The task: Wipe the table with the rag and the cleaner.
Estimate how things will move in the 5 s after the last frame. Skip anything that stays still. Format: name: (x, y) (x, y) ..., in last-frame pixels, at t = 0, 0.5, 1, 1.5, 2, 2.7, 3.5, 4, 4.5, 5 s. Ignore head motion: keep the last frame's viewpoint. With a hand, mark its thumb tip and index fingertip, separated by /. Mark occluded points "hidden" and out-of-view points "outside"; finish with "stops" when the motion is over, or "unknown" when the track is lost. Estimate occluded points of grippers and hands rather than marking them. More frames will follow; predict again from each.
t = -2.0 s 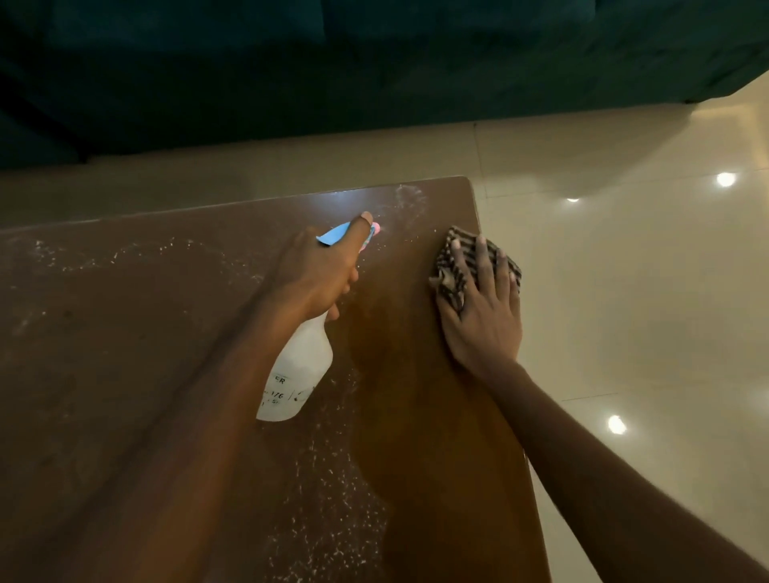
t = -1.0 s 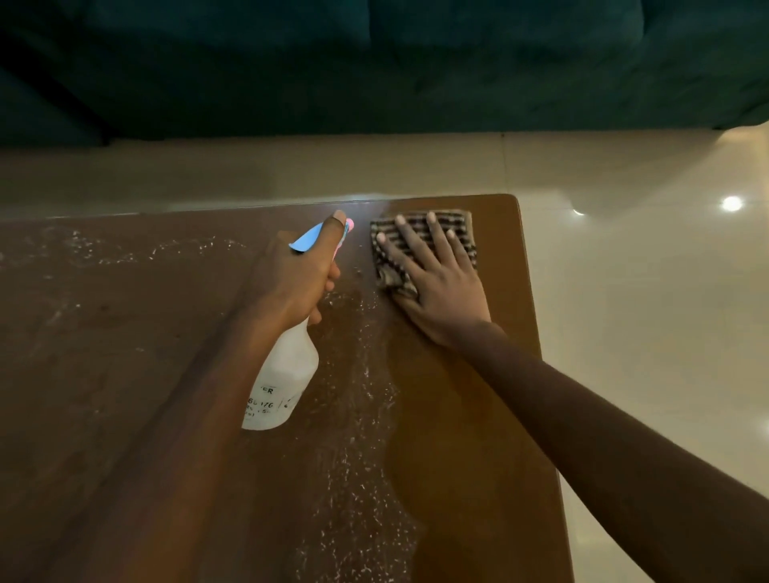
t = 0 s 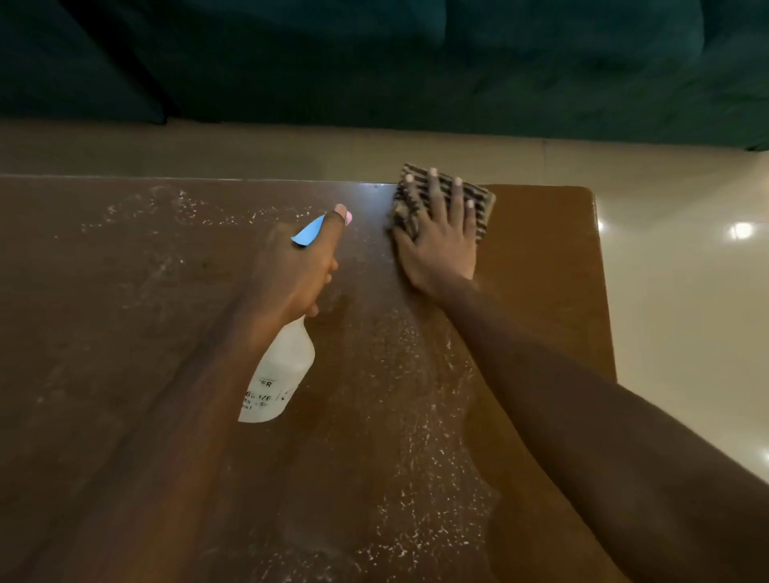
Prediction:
white spray bottle with blue and pink nozzle: (291, 343) (254, 341) (243, 351) (294, 437) (253, 446) (247, 466) (243, 570) outside outside outside
dark striped rag: (442, 204) (489, 228) (407, 252) (533, 310) (391, 333) (388, 321) (468, 362) (502, 423) (457, 487) (524, 494)
left hand: (337, 203)/(336, 257) (305, 206)/(305, 267) (313, 225)/(308, 280) (394, 332)/(362, 367) (306, 300)/(300, 345) (291, 322)/(292, 365) (337, 430)/(311, 458) (310, 483)/(300, 475) (329, 516)/(305, 519) (376, 576)/outside
right hand: (390, 221)/(413, 179) (447, 240)/(475, 200) (382, 284)/(382, 235) (511, 318)/(528, 280) (358, 374)/(358, 321) (362, 363)/(354, 313) (420, 366)/(445, 333) (457, 438)/(483, 390) (429, 505)/(438, 457) (502, 519)/(533, 469)

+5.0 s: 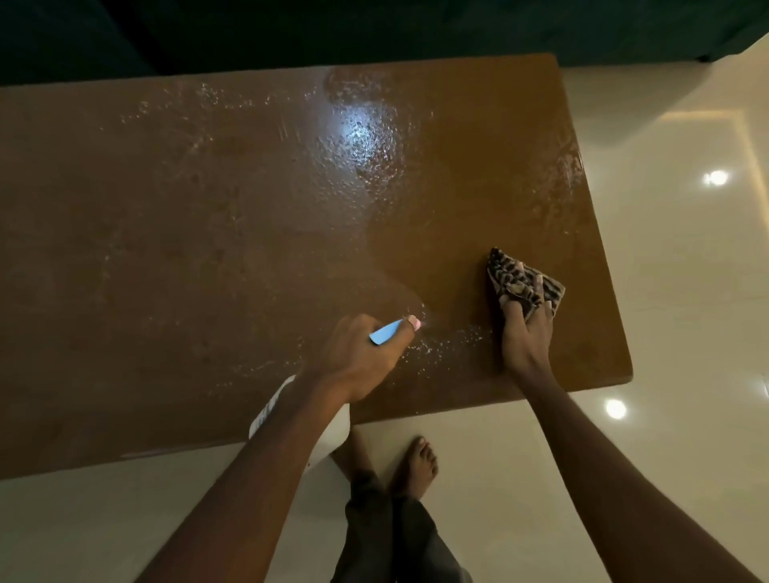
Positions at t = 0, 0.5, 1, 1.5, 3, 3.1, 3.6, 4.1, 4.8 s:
white spray bottle with blue and pink nozzle: (336, 418) (324, 418) (328, 428) (315, 469) (163, 529) (157, 526) (115, 506) (111, 474) (170, 370)
dark striped rag: (525, 285) (435, 352) (453, 340) (504, 360) (410, 357) (413, 345) (288, 388) (298, 339) (421, 285)
left hand: (412, 318)/(387, 356) (373, 296)/(353, 343) (369, 316)/(358, 349) (382, 357)/(357, 389) (237, 408)/(221, 442) (223, 410)/(218, 438) (147, 379)/(178, 406) (147, 341)/(171, 385) (234, 262)/(233, 304)
right hand: (508, 296)/(531, 275) (412, 395)/(408, 346) (410, 368)/(427, 318) (468, 374)/(497, 334) (381, 375)/(402, 329) (377, 364)/(400, 319) (266, 439)/(259, 387) (255, 371)/(271, 320) (381, 298)/(411, 267)

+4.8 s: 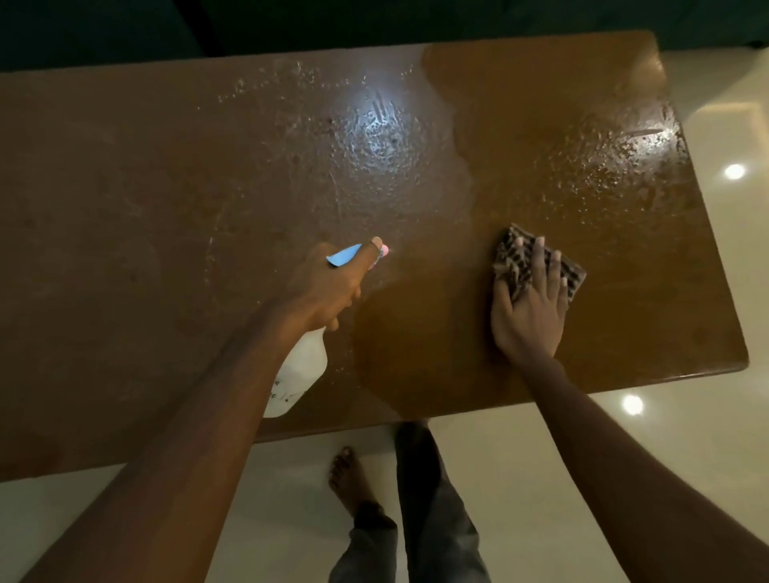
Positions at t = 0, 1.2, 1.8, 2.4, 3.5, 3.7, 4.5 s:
white spray bottle with blue and pink nozzle: (308, 349) (334, 250) (293, 205) (274, 179) (263, 127) (263, 118) (235, 147)
dark striped rag: (537, 264) (502, 215) (459, 127) (479, 125) (373, 58) (368, 106) (382, 99)
left hand: (374, 237)/(360, 282) (385, 134)/(370, 180) (306, 68)/(311, 125) (307, 59)/(308, 108) outside/(292, 58) outside/(286, 48) (263, 30)/(267, 83)
right hand: (496, 278)/(519, 248) (469, 243)/(478, 197) (414, 146)/(435, 119) (438, 133)/(461, 120) (333, 75)/(351, 43) (347, 144)/(343, 102) (350, 124)/(363, 85)

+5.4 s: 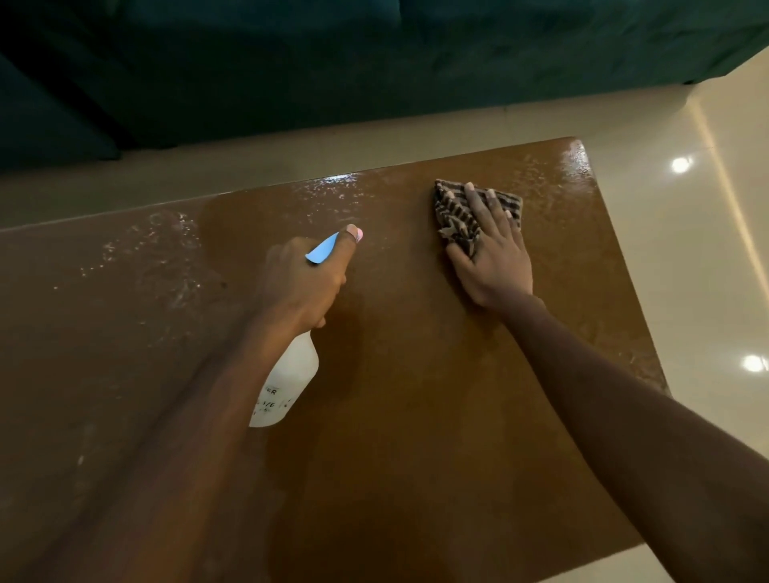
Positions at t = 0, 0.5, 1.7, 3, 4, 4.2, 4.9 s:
white spray bottle with blue and pink nozzle: (298, 353) (287, 370) outside outside outside outside outside
dark striped rag: (476, 216) (464, 245) (243, 236) (210, 286) (184, 420) (270, 353) (258, 447)
left hand: (347, 223)/(340, 272) (318, 223)/(322, 278) outside outside outside outside (23, 570)/outside
right hand: (444, 240)/(460, 218) (417, 263)/(448, 219) (183, 244)/(235, 223) (167, 318)/(216, 318) (169, 466)/(154, 405) (215, 383)/(265, 340) (246, 468)/(250, 415)

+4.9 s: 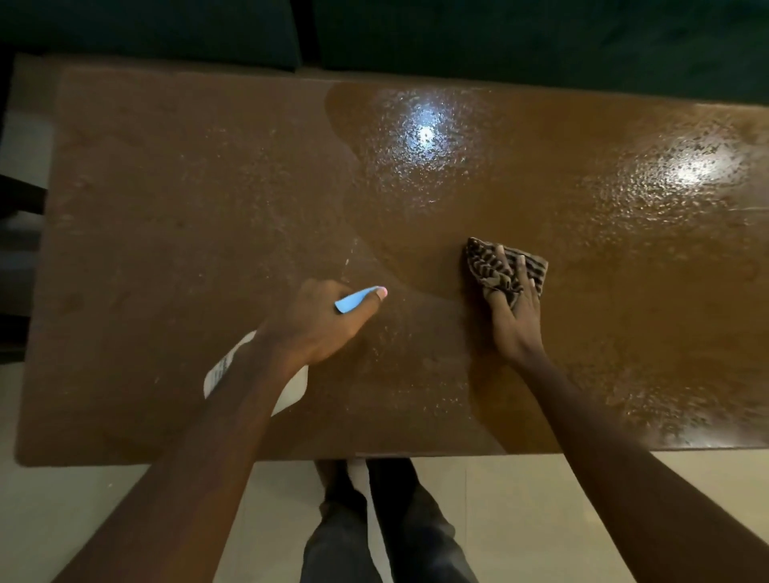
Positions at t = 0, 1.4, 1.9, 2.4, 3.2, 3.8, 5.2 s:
white spray bottle with blue and pink nozzle: (292, 380) (256, 446) (287, 512) (269, 500) (262, 529) (217, 551) (122, 467)
dark striped rag: (506, 272) (418, 333) (522, 384) (401, 422) (424, 434) (442, 376) (346, 417)
left hand: (385, 286)/(351, 322) (322, 334)/(313, 365) (367, 414)/(345, 439) (308, 380)/(312, 418) (315, 412)/(314, 437) (270, 435)/(266, 464) (181, 357)/(191, 384)
right hand: (492, 286)/(504, 247) (406, 362)/(406, 319) (491, 390)/(520, 356) (375, 468)/(373, 414) (412, 482)/(396, 435) (398, 398)/(415, 375) (321, 435)/(336, 390)

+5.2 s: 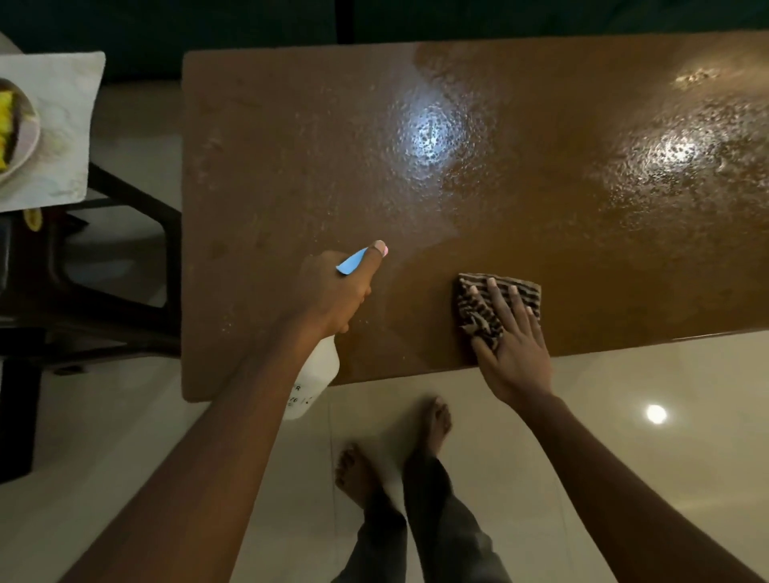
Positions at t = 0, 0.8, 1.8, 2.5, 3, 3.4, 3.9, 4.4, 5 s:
white spray bottle with blue and pink nozzle: (322, 355) (308, 258) (340, 180) (303, 132) (309, 108) (310, 100) (254, 77) (251, 107) (183, 138)
dark striped rag: (497, 308) (399, 235) (482, 175) (397, 145) (392, 99) (466, 75) (345, 62) (356, 70) (365, 85)
left hand: (375, 239)/(365, 282) (327, 137)/(331, 193) (380, 73)/(373, 128) (326, 19)/(331, 81) outside/(342, 60) outside/(349, 49) outside/(274, 31) outside/(277, 61) (196, 14)/(214, 79)
right hand: (473, 332)/(483, 286) (379, 274)/(373, 229) (455, 203)/(466, 157) (379, 180)/(376, 140) (363, 126)/(370, 84) (434, 89)/(454, 75) (326, 90)/(325, 52) (325, 92)/(335, 57) (330, 97)/(350, 107)

